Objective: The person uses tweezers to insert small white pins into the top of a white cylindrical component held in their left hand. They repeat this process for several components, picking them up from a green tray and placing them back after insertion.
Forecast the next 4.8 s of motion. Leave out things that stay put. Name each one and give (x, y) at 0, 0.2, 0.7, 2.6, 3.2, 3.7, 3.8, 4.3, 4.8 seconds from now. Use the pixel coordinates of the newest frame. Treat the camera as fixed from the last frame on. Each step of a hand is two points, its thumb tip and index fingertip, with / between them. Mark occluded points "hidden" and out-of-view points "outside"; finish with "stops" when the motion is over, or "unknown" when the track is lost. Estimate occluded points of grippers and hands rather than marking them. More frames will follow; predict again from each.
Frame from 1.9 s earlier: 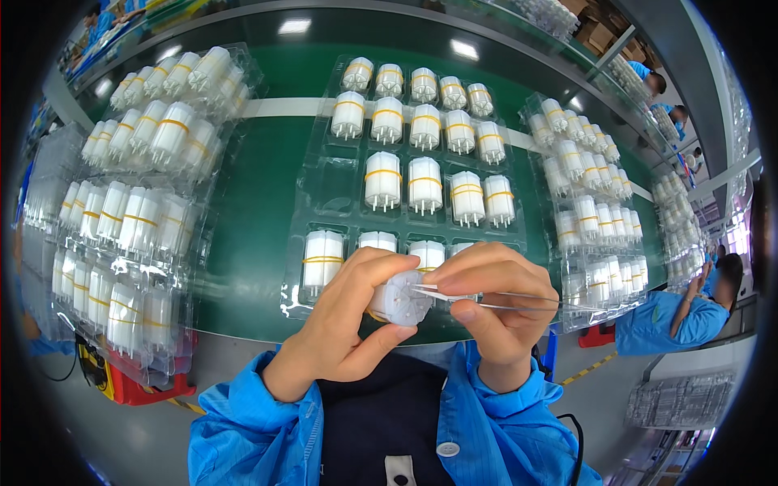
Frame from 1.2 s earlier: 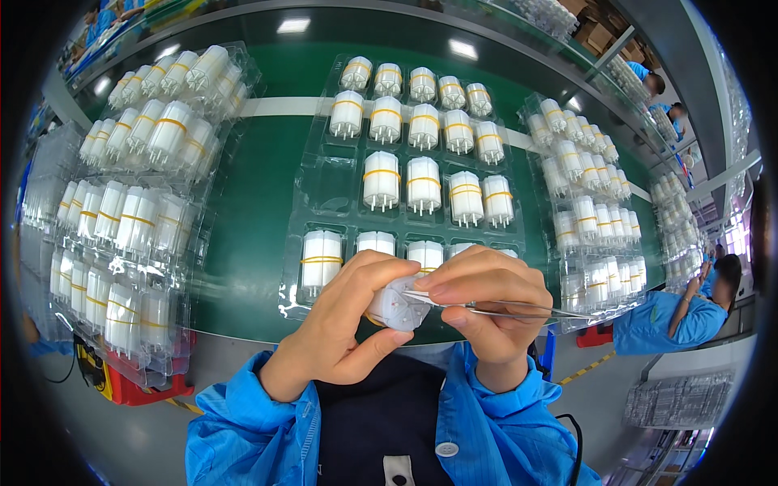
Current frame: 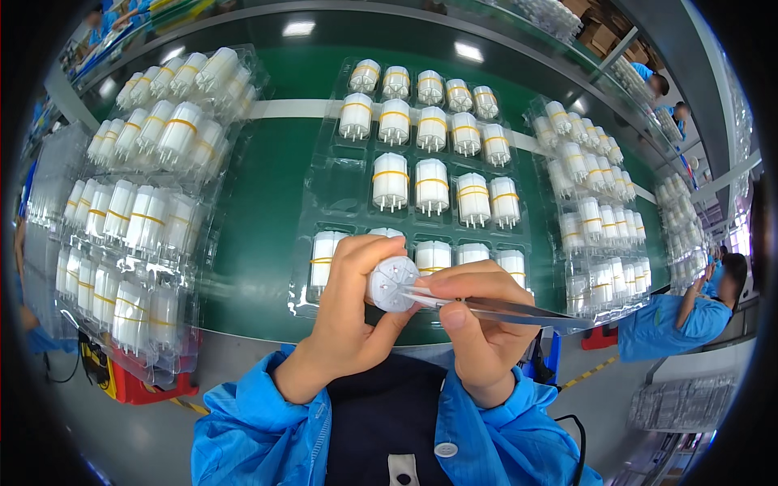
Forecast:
metal tweezers with white tips: (492, 310) (492, 305) (492, 305) (492, 300) (500, 290) (513, 302) (495, 310) (493, 303) (496, 300)
left hand: (414, 303)/(396, 242) (406, 300)/(408, 243) (403, 299)/(410, 244) (405, 310)/(419, 248) (407, 312)/(421, 247) (408, 303)/(410, 252) (414, 303)/(400, 252) (403, 290)/(398, 233) (401, 290)/(400, 233)
right hand: (432, 312)/(436, 284) (433, 304)/(437, 279) (432, 301)/(431, 285) (432, 301)/(433, 283) (437, 289)/(439, 271) (451, 309)/(454, 281) (437, 315)/(438, 285) (434, 298)/(436, 277) (436, 293)/(439, 276)

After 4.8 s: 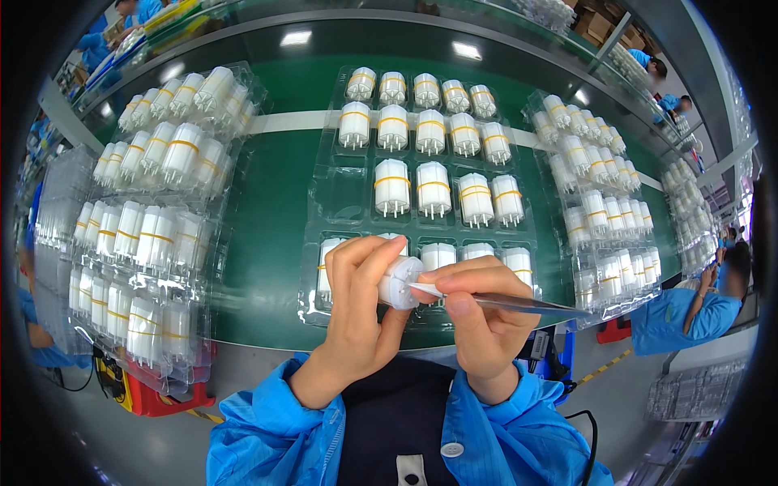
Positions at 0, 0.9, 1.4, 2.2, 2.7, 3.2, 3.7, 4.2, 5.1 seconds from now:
left hand: (407, 294)/(401, 239) (406, 303)/(406, 237) (412, 308)/(409, 237) (406, 302)/(415, 248) stops

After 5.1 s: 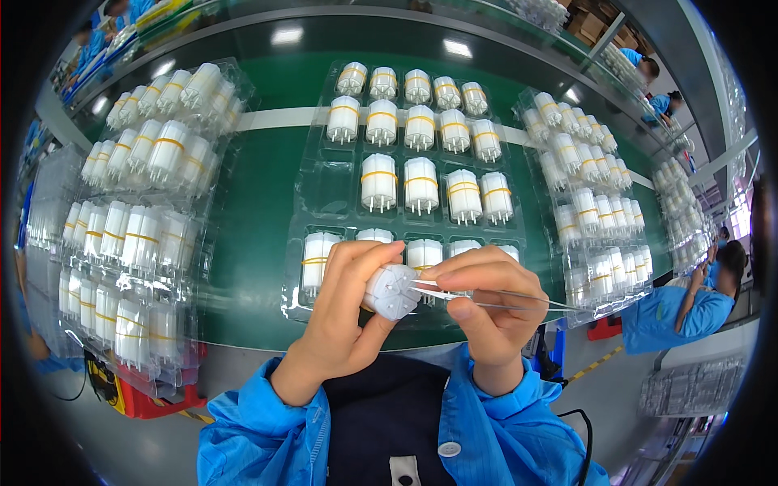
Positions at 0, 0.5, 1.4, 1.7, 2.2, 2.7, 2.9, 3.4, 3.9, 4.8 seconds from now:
white cylindrical component with yellow band: (390, 292) (392, 294) (391, 295) (391, 303) (380, 303) (363, 284) (329, 182) stops
white cylindrical component with yellow band: (378, 181) (378, 181) (378, 181) (378, 181) (378, 181) (378, 181) (378, 181) (376, 183) (390, 238) (401, 283)
metal tweezers with white tips: (492, 299) (491, 304) (495, 297) (511, 290) (487, 300) (576, 270) (577, 274) (575, 277) (597, 301) (496, 300)
left hand: (398, 306)/(400, 244) (398, 310)/(401, 248) (392, 308)/(401, 253) (393, 306)/(397, 262) (413, 311)/(392, 263) (404, 300)/(359, 242) (366, 195)/(330, 160) (367, 178)/(358, 153) (406, 268)/(393, 196) (395, 296)/(411, 241)
right hand: (438, 301)/(440, 279) (428, 306)/(430, 281) (429, 294)/(431, 277) (451, 316)/(454, 283) (445, 314)/(440, 275) (571, 262)/(560, 244) (567, 260)/(559, 248) (562, 263)/(554, 252) (586, 291)/(580, 269) (435, 301)/(434, 281)

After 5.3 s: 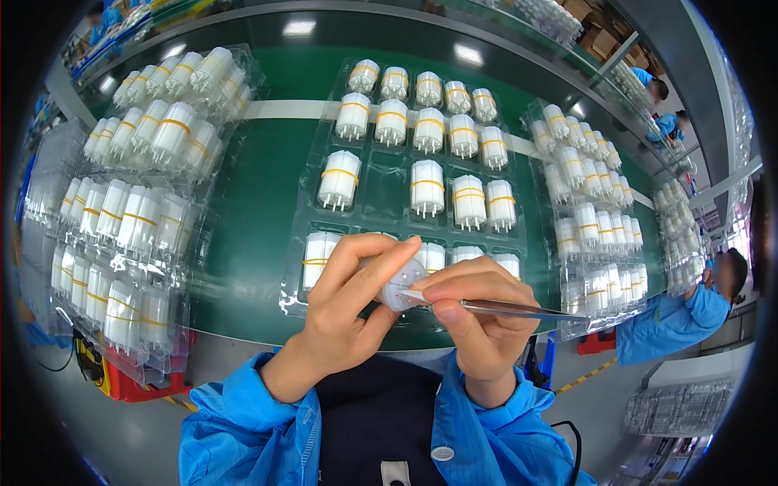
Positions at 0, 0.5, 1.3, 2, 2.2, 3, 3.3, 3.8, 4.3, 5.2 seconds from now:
left hand: (397, 291)/(420, 239) (402, 308)/(419, 238) (403, 317)/(424, 240) (401, 307)/(422, 246) (399, 306)/(423, 245) (409, 307)/(407, 245) (399, 298)/(410, 237) stops

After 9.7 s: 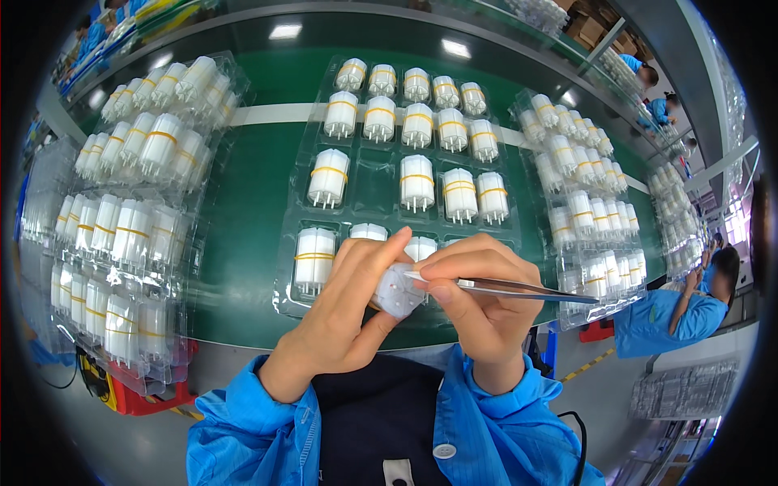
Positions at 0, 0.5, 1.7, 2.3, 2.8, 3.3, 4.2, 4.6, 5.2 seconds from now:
white cylindrical component with yellow band: (397, 289) (395, 290) (396, 284) (387, 283) (386, 282) (386, 282) (389, 294) (393, 303) (395, 307)
metal tweezers with white tips: (497, 287) (497, 291) (502, 295) (483, 309) (483, 306) (482, 304) (481, 312) (487, 316) (491, 313)
left hand: (398, 311)/(409, 230) (400, 313)/(406, 231) (396, 307)/(405, 245) (396, 297)/(394, 250) (394, 298)/(390, 249) (396, 298)/(392, 246) (395, 314)/(402, 256) (401, 335)/(413, 263) (404, 338)/(418, 266)
right hand: (427, 286)/(426, 269) (430, 288)/(433, 267) (451, 294)/(449, 268) (418, 307)/(421, 284) (416, 308)/(418, 288) (418, 307)/(417, 289) (420, 323)/(419, 305) (426, 324)/(427, 301) (430, 321)/(430, 303)

